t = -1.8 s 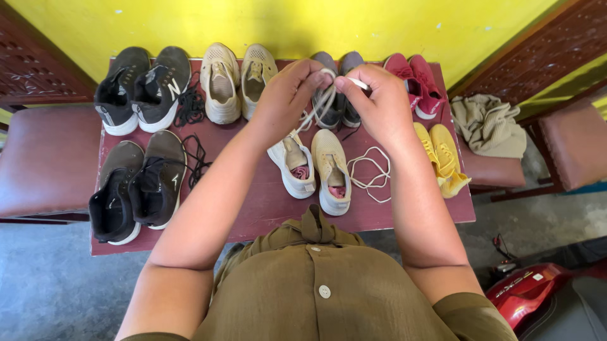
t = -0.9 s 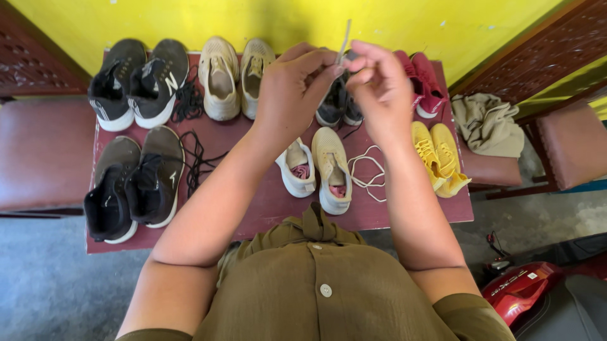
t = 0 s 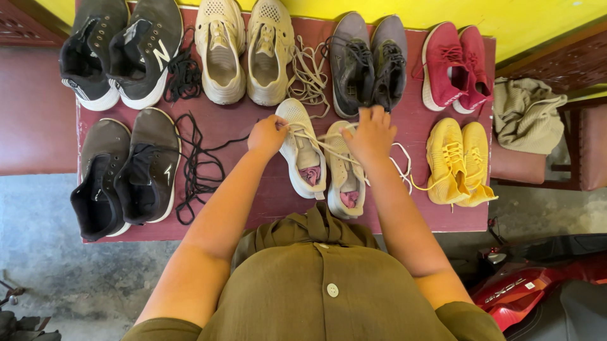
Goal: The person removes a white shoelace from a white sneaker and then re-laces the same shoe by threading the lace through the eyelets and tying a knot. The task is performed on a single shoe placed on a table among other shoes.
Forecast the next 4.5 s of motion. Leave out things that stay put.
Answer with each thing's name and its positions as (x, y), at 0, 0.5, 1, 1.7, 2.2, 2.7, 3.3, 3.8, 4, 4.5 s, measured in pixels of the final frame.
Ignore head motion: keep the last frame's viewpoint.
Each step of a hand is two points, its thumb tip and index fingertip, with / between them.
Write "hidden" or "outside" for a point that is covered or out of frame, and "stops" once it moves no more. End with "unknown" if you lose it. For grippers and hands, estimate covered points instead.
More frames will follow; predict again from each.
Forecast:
white sneaker: (302, 149) (304, 153) (307, 154) (306, 156) (304, 158) (304, 158) (301, 180) stops
white shoelace: (330, 144) (309, 129) (312, 134) (307, 138) (304, 143) (329, 139) (364, 113) (432, 150) (472, 156) (457, 192)
left hand: (289, 128)/(285, 123) (301, 136)/(306, 125) (308, 135)/(307, 125) (305, 145)/(305, 120) (299, 145)/(307, 128) (296, 143)/(298, 126) (344, 122)/(343, 122) (404, 169)/(392, 153) (444, 184)/(426, 167) (472, 229)/(442, 212)
right hand: (343, 128)/(362, 111) (305, 136)/(312, 136) (313, 143)/(319, 143) (310, 148)/(311, 144) (308, 152)/(311, 152) (317, 158)/(330, 152) (392, 117)/(385, 125) (451, 157)/(446, 135) (501, 187)/(499, 152) (471, 213)/(486, 159)

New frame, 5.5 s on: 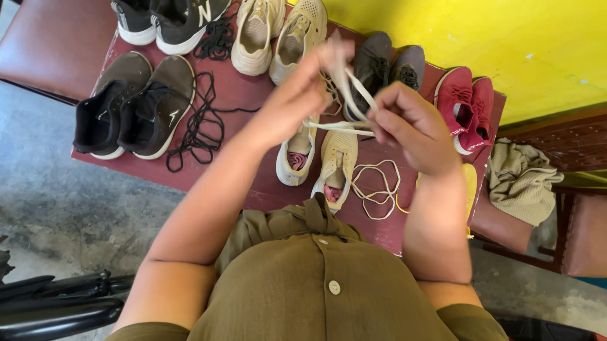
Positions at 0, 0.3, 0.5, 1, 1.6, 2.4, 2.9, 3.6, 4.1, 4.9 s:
white sneaker: (298, 150) (298, 150) (300, 132) (309, 124) (317, 123) (322, 122) (325, 120) (326, 119) stops
white shoelace: (353, 106) (355, 111) (344, 109) (329, 124) (356, 95) (343, 102) (346, 102) (348, 104) (351, 102) (342, 99)
left hand: (328, 94)/(347, 57) (321, 151)/(325, 154) (302, 121)/(302, 121) (310, 132)/(300, 117) (314, 111)/(311, 107) (317, 114)/(318, 110) (318, 111)/(318, 108) (321, 114)/(317, 117) (321, 134)/(314, 109) (315, 112)/(310, 109)
right hand: (380, 114)/(375, 114) (396, 101)/(397, 98) (380, 86)/(373, 79) (315, 106)/(318, 104) (314, 104)/(316, 101) (322, 125)/(326, 121) (329, 124)/(326, 117) (324, 120)/(327, 115) (325, 121)/(327, 118) (356, 136)/(357, 141)

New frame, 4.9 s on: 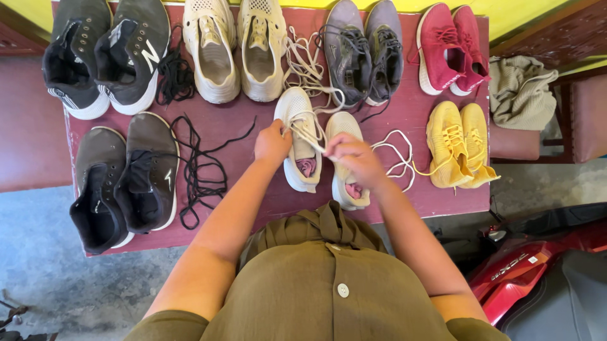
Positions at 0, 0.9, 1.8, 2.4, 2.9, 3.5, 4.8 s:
white sneaker: (300, 140) (297, 147) (296, 160) (293, 155) (304, 169) (304, 169) (297, 143)
white shoelace: (311, 125) (307, 141) (294, 148) (293, 138) (300, 127) (344, 127) (309, 131)
left hand: (289, 131)/(283, 129) (297, 139)/(291, 115) (279, 166)/(287, 161) (276, 153)/(283, 147) (294, 132)/(295, 117) (342, 130)/(368, 122) (300, 133)/(302, 134)
right hand: (340, 160)/(342, 164) (369, 186)/(374, 189) (299, 133)/(304, 140) (312, 137)/(309, 138) (311, 134)/(305, 133) (358, 103)/(339, 89) (319, 125)/(315, 112)

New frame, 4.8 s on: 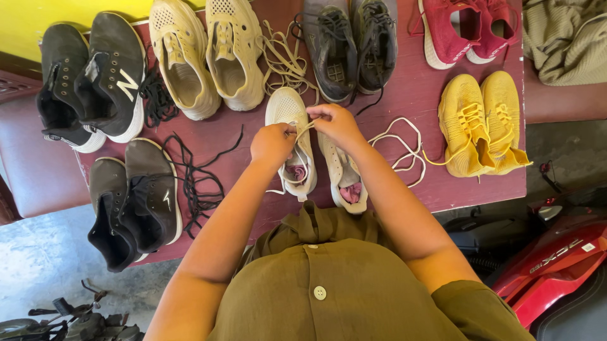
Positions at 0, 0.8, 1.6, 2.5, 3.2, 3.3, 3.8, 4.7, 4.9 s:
white shoelace: (303, 131) (297, 132) (296, 133) (300, 141) (279, 143) (275, 143) (296, 127) (306, 125) (302, 128)
left hand: (292, 136)/(295, 135) (294, 138)/(293, 132) (297, 138)/(296, 131) (290, 140)/(291, 135) (226, 161)/(231, 156) (222, 163)/(226, 160) (282, 138)/(280, 130) (297, 147)/(305, 140) (291, 133)/(290, 113)
right hand: (313, 123)/(308, 109) (305, 126)/(311, 122) (305, 130)/(306, 129) (311, 143)/(320, 137) (315, 138)/(326, 133) (311, 142)/(321, 135) (302, 120)/(300, 123) (309, 135)/(315, 134) (309, 135)/(307, 138)

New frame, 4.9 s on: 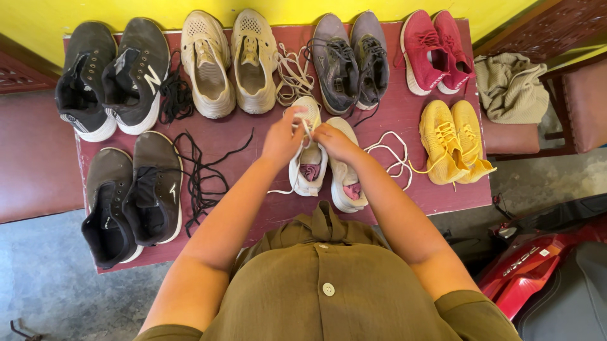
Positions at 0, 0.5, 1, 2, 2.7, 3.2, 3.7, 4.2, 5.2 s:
white shoelace: (307, 130) (317, 133) (314, 114) (353, 128) (293, 152) (296, 142) (296, 143) (293, 141) (306, 128)
left hand: (303, 126)/(303, 109) (300, 123)/(303, 112) (314, 134)/(307, 112) (327, 147)/(319, 121) (309, 165)/(317, 152) (302, 141)/(299, 134) (295, 145)/(296, 140) (296, 145)/(297, 140) (314, 142)/(307, 140)
right hand: (314, 135)/(311, 139) (344, 118)/(347, 105) (325, 122)/(321, 125) (374, 119)/(364, 138) (322, 132)/(322, 130) (321, 141)/(323, 136) (331, 132)/(328, 136) (324, 141)/(328, 137) (317, 129)/(315, 126)

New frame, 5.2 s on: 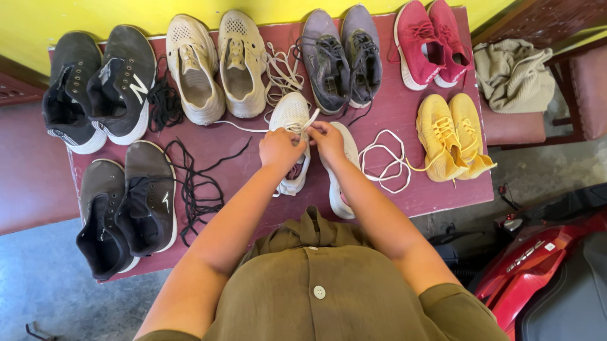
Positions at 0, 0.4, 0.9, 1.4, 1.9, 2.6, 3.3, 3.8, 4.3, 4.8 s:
white sneaker: (291, 144) (291, 146) (289, 147) (291, 148) (288, 152) (312, 175) (312, 175) (294, 155) stops
white shoelace: (298, 127) (310, 123) (299, 128) (318, 112) (378, 105) (399, 130) (347, 133) (324, 131) stops
left hand: (305, 143)/(298, 140) (295, 148)/(292, 144) (294, 146)/(291, 142) (292, 147)/(290, 144) (292, 138)/(295, 129) (355, 112)/(355, 108) (355, 117)/(366, 95) (290, 152)/(292, 149) (294, 157)/(297, 148) (295, 157)/(296, 149)
right hand: (309, 128)/(307, 125) (349, 96)/(348, 98) (317, 135)/(322, 132) (343, 108)/(343, 107) (466, 81)/(471, 84) (453, 157)/(460, 154) (323, 152)/(324, 150) (317, 154)/(314, 148) (311, 156)/(313, 153) (309, 151)/(315, 149)

